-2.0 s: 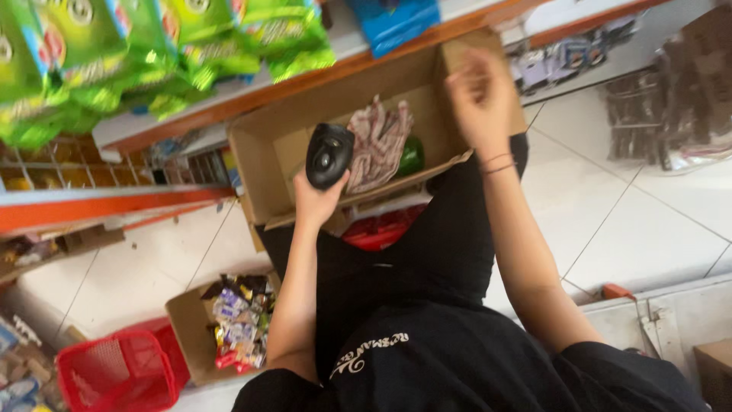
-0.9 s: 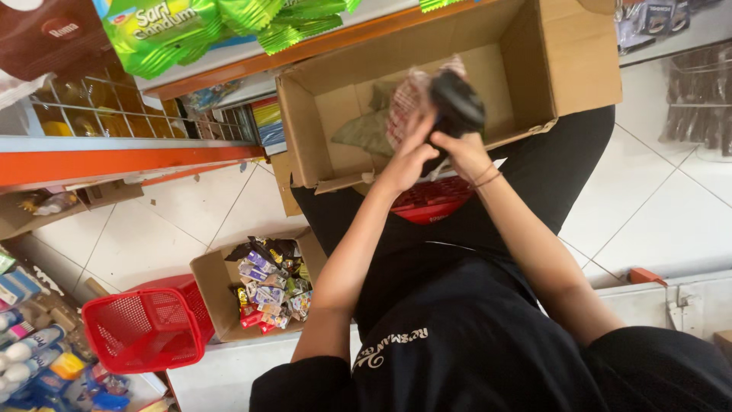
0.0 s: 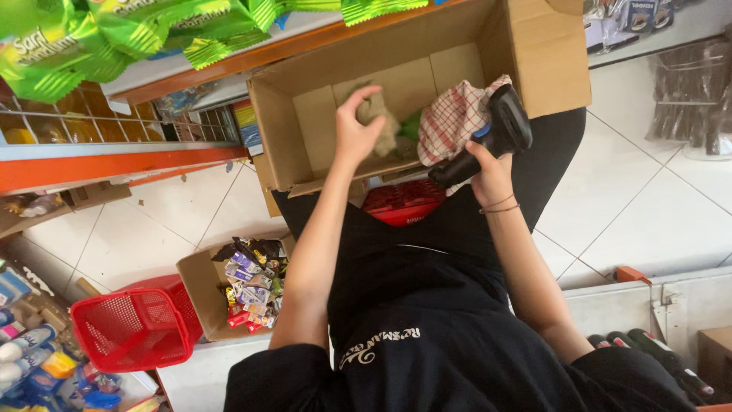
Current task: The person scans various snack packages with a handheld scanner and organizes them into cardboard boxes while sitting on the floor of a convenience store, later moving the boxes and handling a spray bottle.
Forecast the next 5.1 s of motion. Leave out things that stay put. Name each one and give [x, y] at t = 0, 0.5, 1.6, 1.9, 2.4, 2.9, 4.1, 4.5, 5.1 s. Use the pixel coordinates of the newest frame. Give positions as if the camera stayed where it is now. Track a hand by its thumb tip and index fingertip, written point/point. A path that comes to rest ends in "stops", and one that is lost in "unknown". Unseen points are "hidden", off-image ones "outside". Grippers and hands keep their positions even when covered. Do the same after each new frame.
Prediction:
black handheld barcode scanner: [501, 128] [528, 129] [573, 156] [566, 163] [572, 184] [531, 229] [499, 117] [557, 131] outside
red and white checkered cloth: [455, 120] [454, 103] [514, 116] [525, 119] [545, 144] [484, 211] [444, 118] [496, 115] outside
olive green cloth: [379, 120] [485, 160] [506, 166] [503, 170] [528, 205] [485, 250] [446, 171] [474, 183] [704, 219]
green spray bottle: [409, 128] [409, 128] [422, 120] [443, 104] [498, 116] [525, 173] [461, 93] [519, 90] outside
shallow brown cardboard box: [395, 103] [395, 103] [395, 103] [395, 103] [395, 103] [395, 103] [394, 119] [380, 140] [560, 122]
left hand: [380, 118]/[378, 94] [463, 165]/[471, 143] [390, 133]/[388, 118] [406, 122]/[414, 104] [491, 128]/[491, 111] [558, 204]/[572, 184] [294, 174]/[279, 168] [286, 211]/[286, 214] [437, 179]/[431, 186]
right hand: [470, 148]/[487, 127] [525, 159]/[495, 133] [518, 185]/[523, 155] [517, 190]/[517, 159] [535, 222]/[553, 156] [525, 199]/[509, 162] [470, 174]/[473, 123] [511, 193]/[507, 138] outside

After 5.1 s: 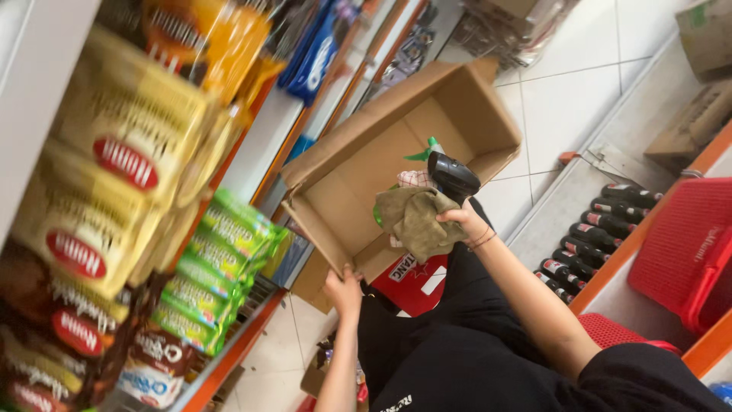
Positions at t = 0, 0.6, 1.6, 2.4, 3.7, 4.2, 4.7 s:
black handheld barcode scanner: [453, 176] [571, 97] outside outside outside stops
red and white checkered cloth: [414, 180] [530, 87] [707, 22] hidden outside stops
olive green cloth: [419, 219] [531, 126] [697, 67] outside outside stops
green spray bottle: [421, 162] [537, 79] [689, 27] hidden hidden outside outside
shallow brown cardboard box: [395, 172] [516, 109] [614, 89] [531, 93] [543, 77] [527, 106] [560, 138]
left hand: [346, 264]/[349, 266] [432, 139]/[428, 138] [575, 60]/[571, 23] [491, 61]/[491, 37] [468, 22]/[471, 10] [469, 47]/[475, 39] [522, 46]/[529, 42]
right hand: [440, 219]/[427, 189] [551, 133]/[541, 106] [708, 91]/[696, 47] outside outside [600, 163]/[640, 173] [608, 229]/[625, 237]

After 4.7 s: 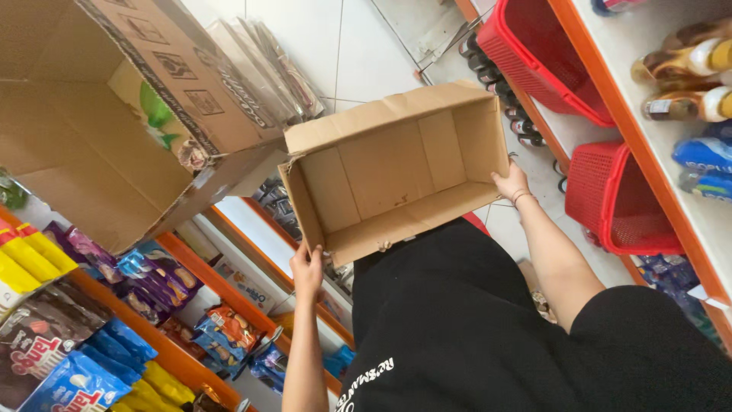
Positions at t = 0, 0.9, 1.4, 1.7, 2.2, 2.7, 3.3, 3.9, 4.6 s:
black handheld barcode scanner: [212, 169] [212, 169] [212, 169] [207, 168] [202, 125] [142, 60] [121, 21] [153, 34] [170, 48]
red and white checkered cloth: [192, 154] [192, 154] [192, 154] [191, 135] [173, 79] outside outside outside outside
olive green cloth: [228, 168] [228, 168] [228, 168] [228, 163] [221, 110] [167, 46] [138, 6] [170, 12] [196, 22]
green spray bottle: [156, 109] [156, 109] [156, 109] [152, 93] [122, 43] outside outside outside outside
shallow brown cardboard box: [395, 174] [394, 58] outside outside outside outside outside outside outside
large deep Waffle cardboard box: [120, 109] [120, 109] [150, 128] [163, 131] [167, 101] [135, 36] outside outside outside
left hand: [315, 246]/[313, 233] [261, 135]/[264, 127] [201, 178]/[224, 199] [228, 169]/[232, 163] [238, 119]/[223, 122] [189, 46]/[164, 63] outside/[123, 18] outside/[185, 16] outside/[216, 16]
right hand: [488, 170]/[503, 150] [445, 127]/[442, 125] [378, 62]/[376, 64] [359, 23]/[356, 24] outside outside outside outside outside

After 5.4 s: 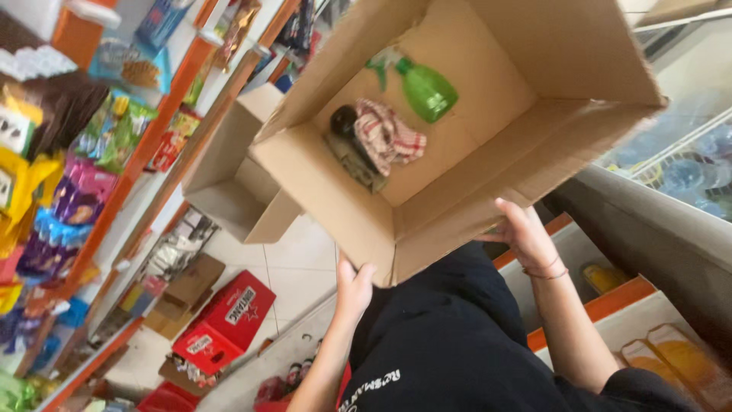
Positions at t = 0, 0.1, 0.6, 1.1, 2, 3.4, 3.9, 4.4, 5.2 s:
black handheld barcode scanner: [348, 128] [347, 129] [352, 141] [368, 182] [407, 208] [392, 205] [398, 180] [338, 160] [254, 168]
red and white checkered cloth: [387, 136] [387, 137] [381, 160] [392, 201] [430, 230] [420, 223] [423, 197] [368, 169] [279, 172]
olive green cloth: [352, 162] [349, 161] [344, 163] [361, 197] [397, 223] [389, 232] [393, 210] [350, 189] [267, 191]
green spray bottle: [426, 90] [425, 98] [425, 147] [427, 197] [472, 232] [452, 214] [454, 185] [389, 143] [288, 149]
large deep Waffle cardboard box: [446, 132] [460, 133] [461, 164] [463, 220] [483, 266] [467, 260] [474, 232] [414, 184] [300, 170]
small pale cardboard box with handwriting: [244, 172] [244, 172] [244, 172] [264, 155] [301, 150] [407, 61] [402, 72] stops
left hand: [370, 264]/[358, 235] [369, 259]/[353, 225] [291, 218]/[299, 214] [263, 194]/[281, 204] [295, 202]/[296, 202] [377, 46]/[372, 9] [375, 177]/[379, 158] [295, 175]/[296, 161] [222, 158]/[206, 139]
right hand: [508, 202]/[495, 184] [501, 217]/[489, 198] [444, 276]/[439, 256] [435, 320]/[430, 304] [469, 372]/[462, 360] [471, 358]/[466, 355] [471, 328]/[465, 330] [436, 275]/[435, 262] [341, 223]/[343, 216]

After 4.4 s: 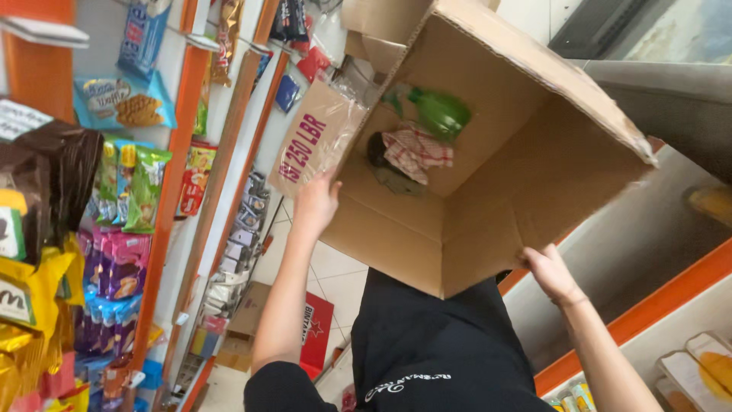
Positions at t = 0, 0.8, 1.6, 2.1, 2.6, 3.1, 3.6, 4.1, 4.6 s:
black handheld barcode scanner: [379, 152] [289, 185] [297, 161] stops
red and white checkered cloth: [416, 152] [315, 183] [326, 151] stops
olive green cloth: [397, 181] [307, 207] [310, 195] stops
green spray bottle: [441, 113] [326, 153] hidden hidden hidden hidden hidden hidden hidden
large deep Waffle cardboard box: [469, 154] [336, 174] [315, 189] stops
small pale cardboard box with handwriting: [421, 29] [421, 29] outside outside outside outside outside outside outside
left hand: [339, 183]/[336, 166] [252, 186]/[230, 169] [422, 33]/[404, 57] [412, 55]/[408, 61] [432, 52]/[421, 49] [428, 58]/[416, 52] [440, 59]/[424, 53] [430, 35]/[424, 33] [437, 39]/[432, 33]
right hand: [525, 251]/[518, 237] [396, 220]/[394, 212] outside outside [496, 18]/[495, 6] [492, 39]/[486, 49] [497, 41]/[500, 34] [503, 22]/[505, 12] [511, 25]/[513, 21]

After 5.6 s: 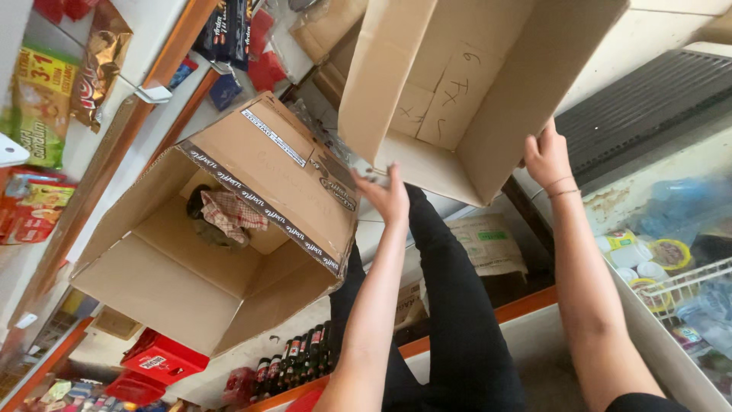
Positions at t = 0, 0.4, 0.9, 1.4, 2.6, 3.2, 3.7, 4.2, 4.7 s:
small pale cardboard box with handwriting: [463, 86] [410, 61] [429, 57] [420, 75] [397, 64] [407, 61] [407, 65] [399, 68] [381, 87]
left hand: [393, 163]/[350, 166] [387, 151]/[371, 145] [416, 141]/[407, 136] [418, 157]/[415, 152] [383, 126]/[368, 115] [376, 102]/[373, 110] [375, 104]/[375, 118] [371, 99]/[358, 111] [330, 249]/[327, 239]
right hand: [531, 136]/[535, 111] [490, 57]/[485, 8] [498, 16]/outside [505, 47]/[500, 16] unknown

